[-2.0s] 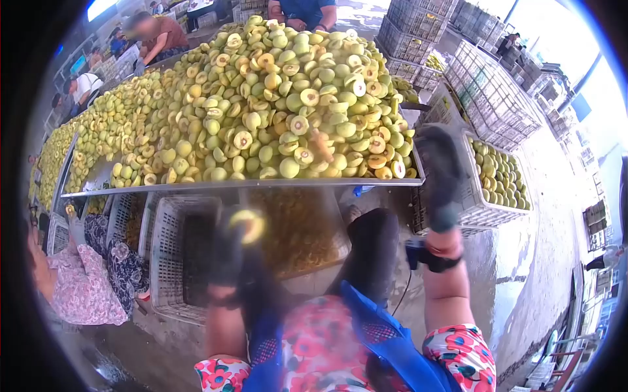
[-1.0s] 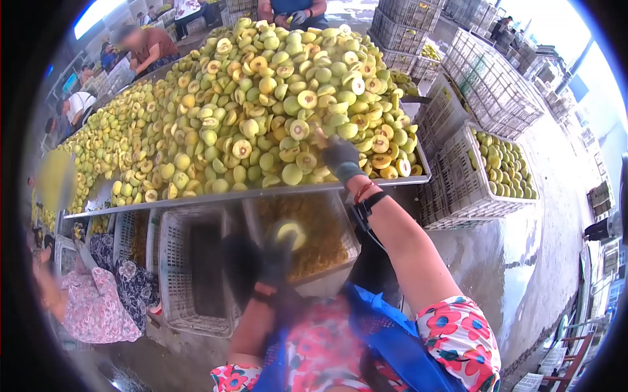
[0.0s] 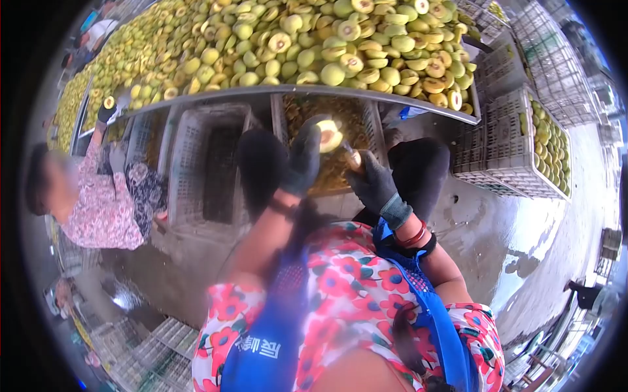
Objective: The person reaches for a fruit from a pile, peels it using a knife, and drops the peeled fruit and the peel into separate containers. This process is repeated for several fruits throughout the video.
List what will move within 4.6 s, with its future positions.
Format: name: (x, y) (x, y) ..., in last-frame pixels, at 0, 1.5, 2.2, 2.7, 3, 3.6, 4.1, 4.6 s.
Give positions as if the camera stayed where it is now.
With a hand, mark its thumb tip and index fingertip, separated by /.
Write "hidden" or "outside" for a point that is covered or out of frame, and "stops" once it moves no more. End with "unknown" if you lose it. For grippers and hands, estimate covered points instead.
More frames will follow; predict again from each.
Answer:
wooden-handled pitting knife: (352, 157) (345, 146) (338, 158) (338, 168) (336, 165) (323, 152) (332, 140) (332, 143)
yellow-green peach half: (327, 136) (329, 135) (334, 138) (334, 148) (333, 142) (264, 122) (242, 134) (225, 144)
left hand: (314, 128)/(328, 120) (314, 124)/(331, 118) (324, 127)/(332, 125) (330, 139)/(336, 132) (325, 133)/(334, 129) (252, 113)/(264, 109) (310, 78)/(304, 63) (299, 74)/(305, 70)
right hand: (348, 172)/(353, 158) (337, 161)/(337, 153) (331, 169)/(330, 161) (334, 185)/(335, 184) (332, 183)/(332, 181) (317, 171)/(318, 168) (327, 152)/(332, 146) (326, 151)/(329, 146)

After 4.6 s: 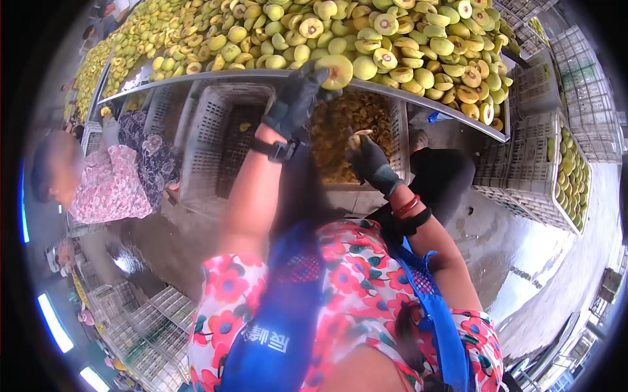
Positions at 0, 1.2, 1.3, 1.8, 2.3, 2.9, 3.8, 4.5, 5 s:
wooden-handled pitting knife: (354, 142) (363, 146) (360, 148) (353, 158) (353, 168) (352, 141) (381, 135) (376, 141) (372, 142)
yellow-green peach half: (334, 72) (346, 127) (348, 126) (346, 131) (349, 140) (246, 105) (247, 127) stops
yellow-green peach half: (364, 68) (364, 68) (364, 68) (364, 68) (364, 68) (364, 68) (354, 73) (363, 131) (358, 130)
left hand: (326, 67)/(334, 62) (344, 132)/(344, 109) (349, 134)/(344, 110) (344, 138)/(347, 113) (346, 145)/(354, 123) (242, 98)/(235, 96) (347, 76)/(359, 73) (358, 130)/(374, 107) (346, 110)/(366, 115)
right hand: (347, 149)/(350, 144) (354, 161)/(360, 148) (346, 163)/(352, 150) (340, 177)/(337, 170) (348, 185)/(344, 182) (343, 156)/(345, 154) (372, 144)/(372, 141) (373, 156)/(384, 143) (365, 159)/(376, 142)

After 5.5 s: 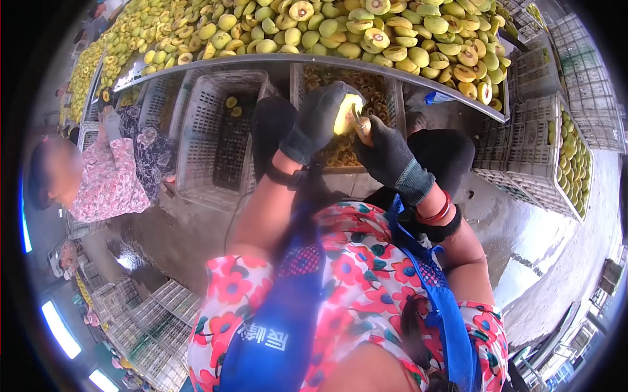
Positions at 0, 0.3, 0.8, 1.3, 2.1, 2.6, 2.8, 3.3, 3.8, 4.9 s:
wooden-handled pitting knife: (362, 125) (358, 124) (361, 122) (357, 135) (351, 136) (350, 140) (348, 146) (343, 127) (353, 119) (375, 114)
yellow-green peach half: (346, 114) (347, 114) (354, 109) (351, 119) (349, 114) (350, 114) (352, 124) (229, 85) (241, 127) (241, 127)
yellow-green peach half: (377, 38) (377, 38) (377, 38) (377, 38) (377, 38) (377, 38) (377, 38) (377, 38) (377, 38) (366, 95)
left hand: (353, 103)/(357, 96) (349, 106)/(350, 97) (355, 101)/(359, 92) (357, 97)/(358, 103) (323, 75)/(360, 102) (327, 81)/(360, 104) (347, 94)/(363, 117) (211, 75)/(211, 80) (380, 45)/(356, 46) (352, 81)/(361, 77)
right hand: (357, 142)/(362, 127) (355, 141)/(362, 128) (354, 138)/(361, 122) (350, 150)/(349, 145) (343, 157)/(344, 151) (345, 153)/(342, 142) (347, 155)/(340, 162) (335, 138)/(337, 128) (348, 131)/(348, 131) (365, 128)/(365, 115)

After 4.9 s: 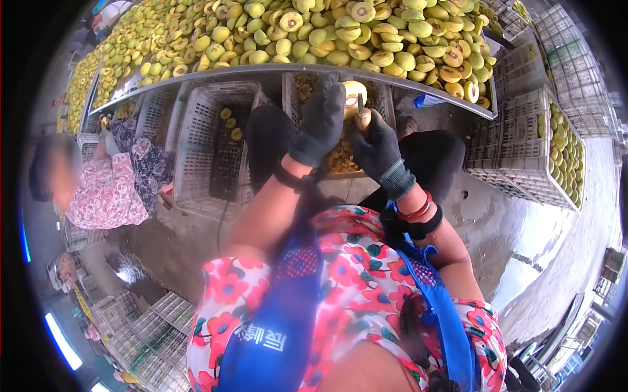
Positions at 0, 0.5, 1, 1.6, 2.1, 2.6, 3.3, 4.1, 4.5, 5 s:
wooden-handled pitting knife: (363, 116) (355, 120) (356, 120) (348, 133) (338, 141) (324, 135) (347, 122) (350, 115) (347, 121) (345, 123)
yellow-green peach half: (352, 97) (348, 98) (351, 98) (340, 110) (339, 117) (279, 135) (225, 156) stops
left hand: (338, 84)/(348, 81) (331, 90)/(345, 79) (336, 93)/(351, 79) (304, 83)/(349, 91) (308, 84)/(350, 105) (208, 83)/(198, 85) (367, 53)/(347, 47) (331, 91)/(335, 82) (337, 98)/(334, 79) (332, 101)/(336, 82)
right hand: (354, 130)/(353, 118) (344, 135)/(343, 122) (344, 133)/(342, 118) (340, 149)/(336, 143) (331, 163)/(326, 157) (323, 151)/(324, 152) (340, 133)/(349, 119) (339, 131)/(338, 123) (335, 133)/(335, 128) (334, 136)/(332, 135)

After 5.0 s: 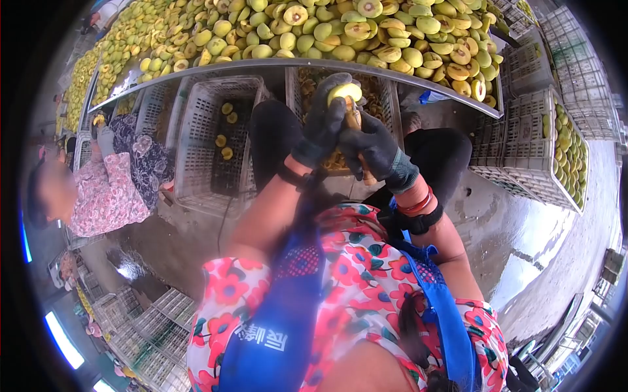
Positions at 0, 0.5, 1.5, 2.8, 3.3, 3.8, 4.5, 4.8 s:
wooden-handled pitting knife: (354, 122) (343, 125) (368, 119) (403, 95) (381, 109) (366, 118) stops
yellow-green peach half: (344, 95) (340, 98) hidden (235, 170) stops
yellow-green peach half: (357, 30) (357, 30) (357, 28) (362, 97) (344, 88) (347, 95) stops
left hand: (342, 99)/(345, 79) (324, 86)/(341, 80) (365, 31)/(342, 32) (375, 106)/(362, 83) (349, 89)/(341, 69) (337, 92)/(351, 74) (357, 100)/(354, 77) (358, 100)/(355, 79)
right hand: (344, 135)/(341, 134) (338, 142)/(333, 137) (361, 127)/(367, 121) (382, 102)/(394, 89) (363, 121)/(369, 104) (352, 137)/(355, 119) (348, 137)/(351, 120) (345, 135)/(351, 119)

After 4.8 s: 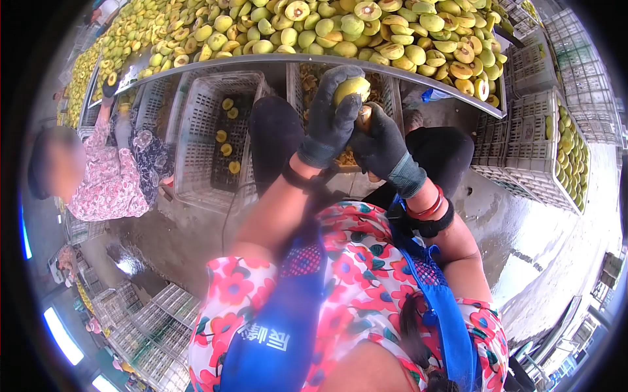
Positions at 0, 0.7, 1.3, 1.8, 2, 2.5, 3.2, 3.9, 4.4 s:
wooden-handled pitting knife: (364, 116) (357, 113) (353, 120) (350, 131) (349, 134) (316, 114) (388, 103) (405, 104) (368, 114)
yellow-green peach half: (351, 91) (348, 88) (348, 94) (344, 104) (341, 106) (310, 90) (218, 124) hidden hidden
yellow-green peach half: hidden hidden hidden hidden hidden hidden hidden (385, 63) (357, 94)
left hand: (359, 96)/(356, 75) (350, 89)/(355, 73) (351, 91)/(358, 78) (351, 103)/(357, 93) (348, 106)/(353, 94) (295, 82)/(303, 80) (387, 42)/(372, 32) (399, 67)/(392, 52) (352, 84)/(361, 79)
right hand: (345, 132)/(352, 116) (345, 134)/(345, 120) (346, 140)/(344, 132) (345, 153)/(341, 152) (344, 150)/(339, 149) (305, 134)/(306, 126) (375, 110)/(378, 103) (393, 110)/(395, 106) (358, 127)/(357, 117)

